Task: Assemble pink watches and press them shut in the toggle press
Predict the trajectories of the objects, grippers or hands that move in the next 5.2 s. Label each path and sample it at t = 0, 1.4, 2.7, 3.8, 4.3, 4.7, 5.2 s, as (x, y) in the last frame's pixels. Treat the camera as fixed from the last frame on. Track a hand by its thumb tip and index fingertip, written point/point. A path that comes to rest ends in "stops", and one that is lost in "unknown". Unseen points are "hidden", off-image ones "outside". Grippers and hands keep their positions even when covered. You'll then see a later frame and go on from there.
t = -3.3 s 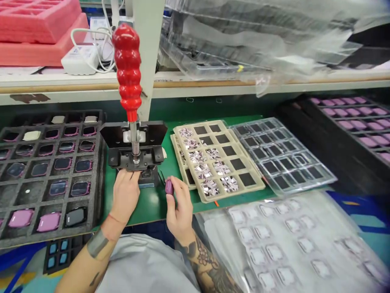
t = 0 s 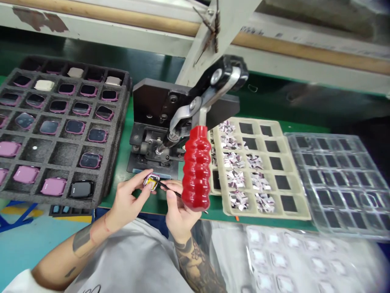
black tweezers: (174, 191) (185, 187) hidden (182, 181) stops
pink watch: (151, 182) (151, 185) (152, 192) (142, 187) (144, 182) stops
pink watch back cover: hidden hidden hidden hidden hidden outside (164, 201)
left hand: (151, 187)/(154, 171) (149, 189)/(147, 174) (157, 193)/(159, 192) (146, 187)/(147, 187) (157, 192)/(147, 175) unknown
right hand: (169, 190)/(166, 186) (193, 185)/(185, 177) (161, 189)/(161, 189) (144, 198)/(147, 180) (274, 276)/(273, 260) outside (166, 206)/(162, 201)

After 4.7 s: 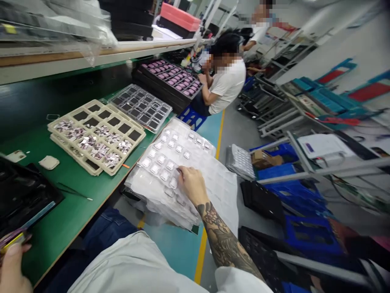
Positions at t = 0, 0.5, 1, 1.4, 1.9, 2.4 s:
pink watch: (16, 240) (7, 244) outside (11, 241) outside (16, 245)
pink watch back cover: (180, 171) (31, 232) outside (10, 239) outside (16, 244)
right hand: (181, 174)/(179, 170) (43, 230)/(21, 237) (15, 243)/outside (6, 231)/(10, 236) outside unknown

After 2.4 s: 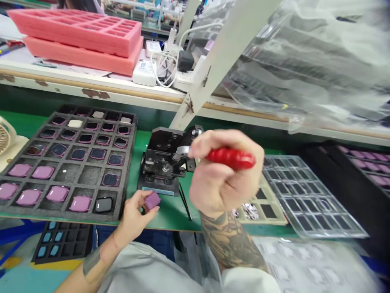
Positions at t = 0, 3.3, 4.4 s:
red toggle press lever: (230, 159) (199, 177) (199, 177)
black tweezers: (185, 201) (195, 212) (184, 213)
pink watch: (110, 180) hidden (158, 201)
right hand: (210, 172)/(202, 139) (197, 208)/(189, 200) (174, 208)/(172, 205)

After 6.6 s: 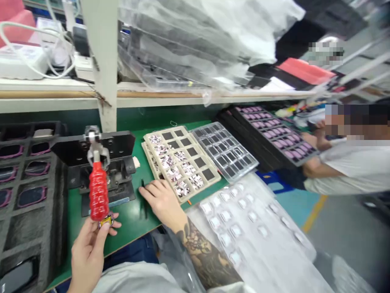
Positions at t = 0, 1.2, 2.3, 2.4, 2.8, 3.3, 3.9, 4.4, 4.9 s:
black tweezers: (144, 198) (136, 194) stops
pink watch: (106, 221) (111, 225) (118, 225) (113, 224) (117, 223) (112, 228) (149, 243) (150, 233) (119, 225)
pink watch back cover: hidden hidden hidden hidden hidden hidden hidden (240, 271) (251, 273)
left hand: (107, 221)/(108, 215) (115, 225)/(112, 218) (120, 225)/(126, 222) (116, 225)/(122, 222) (123, 226)/(126, 221) (117, 226)/(120, 230) (150, 248)/(152, 238) (156, 241)/(147, 222) (132, 228)/(120, 208)
right hand: (147, 193)/(138, 189) (190, 160)/(187, 159) (124, 211)/(119, 210) (121, 214)/(118, 214) (133, 209)/(132, 206) (112, 240)/(109, 223) (213, 239)/(212, 232) (243, 278)/(237, 262) (248, 269)/(238, 258)

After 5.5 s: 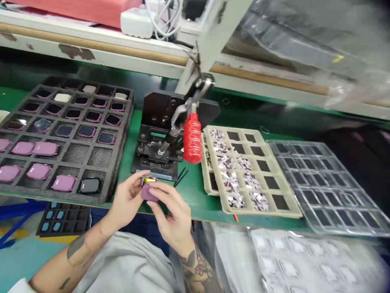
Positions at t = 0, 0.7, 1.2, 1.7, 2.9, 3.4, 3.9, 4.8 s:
red toggle press lever: (193, 139) (193, 139) (193, 139) (242, 111) (272, 38) (235, 78) (192, 123) (185, 150)
black tweezers: (180, 177) (180, 177) (180, 177) (180, 177) (180, 177) (180, 177) (180, 177) (185, 194)
pink watch: (148, 182) (150, 187) (147, 187) (145, 185) (180, 177) (146, 153) hidden hidden
pink watch back cover: (149, 193) (150, 186) (147, 186) (146, 184) (180, 176) (146, 152) hidden hidden
left hand: (151, 188)/(150, 173) (146, 189)/(152, 181) (144, 188)/(149, 183) (150, 190)/(145, 180) (156, 178)/(168, 162) (73, 155)/(73, 146) (46, 150)/(53, 138) (107, 138)/(111, 137)
right hand: (153, 199)/(150, 189) (156, 186)/(152, 183) (162, 184)/(157, 178) unknown

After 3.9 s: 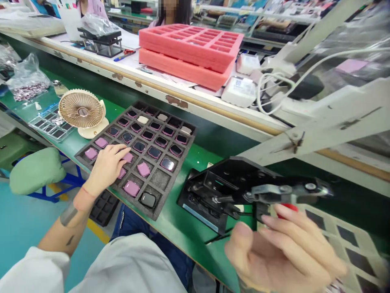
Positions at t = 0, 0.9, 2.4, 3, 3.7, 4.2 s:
red toggle press lever: (288, 212) (277, 238) stops
black tweezers: (218, 237) (231, 260) (230, 249) outside (243, 255) (243, 255)
pink watch: (168, 164) (171, 164) (200, 225) (194, 219) (196, 233) (196, 231)
left hand: (127, 159)/(133, 151) (170, 166)/(170, 165) (205, 232)/(204, 214) (199, 225)/(195, 209) (198, 235)/(194, 225) (198, 236)/(194, 226)
right hand: (232, 214)/(257, 219) (231, 255)/(224, 244) (225, 246)/(222, 244) outside (307, 256)/(303, 251) (301, 253)/(299, 251)

